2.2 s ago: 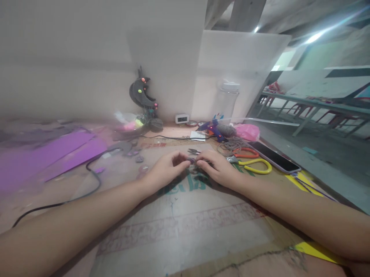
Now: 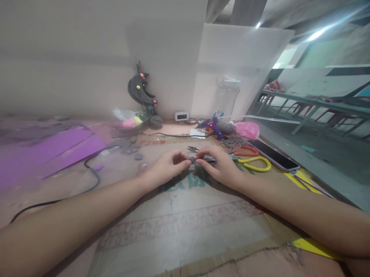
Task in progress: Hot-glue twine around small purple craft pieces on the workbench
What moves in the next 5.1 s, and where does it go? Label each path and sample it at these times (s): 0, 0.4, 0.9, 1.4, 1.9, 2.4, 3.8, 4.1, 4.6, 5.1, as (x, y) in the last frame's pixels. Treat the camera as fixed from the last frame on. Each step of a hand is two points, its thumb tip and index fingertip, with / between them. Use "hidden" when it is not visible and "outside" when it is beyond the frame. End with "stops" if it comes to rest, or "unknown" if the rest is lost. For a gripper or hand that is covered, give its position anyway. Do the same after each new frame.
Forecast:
blue hot glue gun: (211, 125) (211, 125) (211, 125) (210, 124) (217, 120) (221, 149) (215, 158) stops
small purple craft piece with twine: (193, 159) (193, 161) (192, 160) (193, 161) (192, 159) (190, 155) stops
left hand: (192, 162)/(189, 163) (192, 164)/(190, 164) (192, 163)/(190, 164) (192, 163)/(190, 164) (192, 161)/(189, 163) (189, 157)/(186, 159) stops
right hand: (198, 160)/(196, 159) (197, 160)/(195, 162) (212, 138)/(213, 138) (213, 135)/(214, 128) (212, 129)/(212, 132) (214, 156)/(215, 156) (210, 164)/(214, 164) stops

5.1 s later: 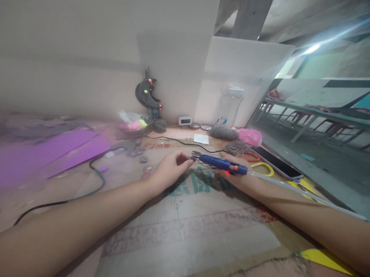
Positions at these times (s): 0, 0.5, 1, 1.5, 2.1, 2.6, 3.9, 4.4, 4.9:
blue hot glue gun: (223, 164) (222, 163) (222, 163) (221, 164) (236, 151) (216, 133) stops
small purple craft piece with twine: (194, 158) (193, 158) (193, 157) (192, 157) (192, 156) (194, 159) (196, 161) (198, 165) (199, 165)
left hand: (193, 161)/(190, 163) (194, 160)/(190, 162) (193, 159)/(189, 161) (193, 159)/(189, 161) (193, 159)/(189, 161) (194, 160)/(191, 162) (195, 164)/(194, 166) (197, 167)/(195, 169) (199, 167)/(196, 168)
right hand: (216, 168)/(221, 170) (215, 167)/(220, 169) (215, 168)/(220, 169) (215, 169)/(219, 169) (227, 155)/(225, 161) (214, 137)/(216, 138) (204, 167)/(201, 160) (206, 165)/(204, 166) (202, 162)/(202, 167)

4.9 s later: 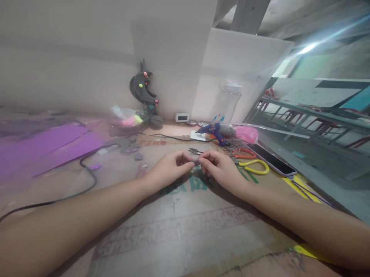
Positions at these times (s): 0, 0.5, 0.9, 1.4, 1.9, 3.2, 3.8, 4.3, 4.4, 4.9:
left hand: (196, 164)/(193, 165) (198, 165)/(195, 165) (196, 163)/(194, 167) (195, 162)/(194, 167) (197, 164)/(195, 168) (189, 154)/(189, 164) (190, 161)/(192, 158) (185, 156)/(190, 156) (186, 157)/(191, 156) (190, 159)/(193, 161)
right hand: (199, 159)/(199, 164) (198, 160)/(198, 165) (199, 160)/(196, 162) (196, 162)/(192, 160) (197, 161)/(198, 163) (196, 162)/(198, 165) stops

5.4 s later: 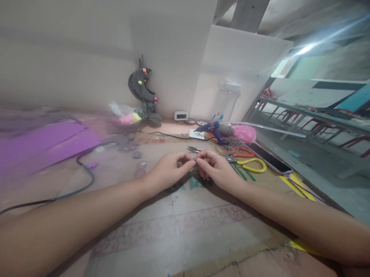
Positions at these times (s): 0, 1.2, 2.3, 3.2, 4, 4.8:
right hand: (196, 159)/(197, 163) (197, 157)/(197, 161) (204, 155)/(202, 159) (200, 159)/(196, 160) (199, 159)/(197, 164) (197, 162)/(198, 167)

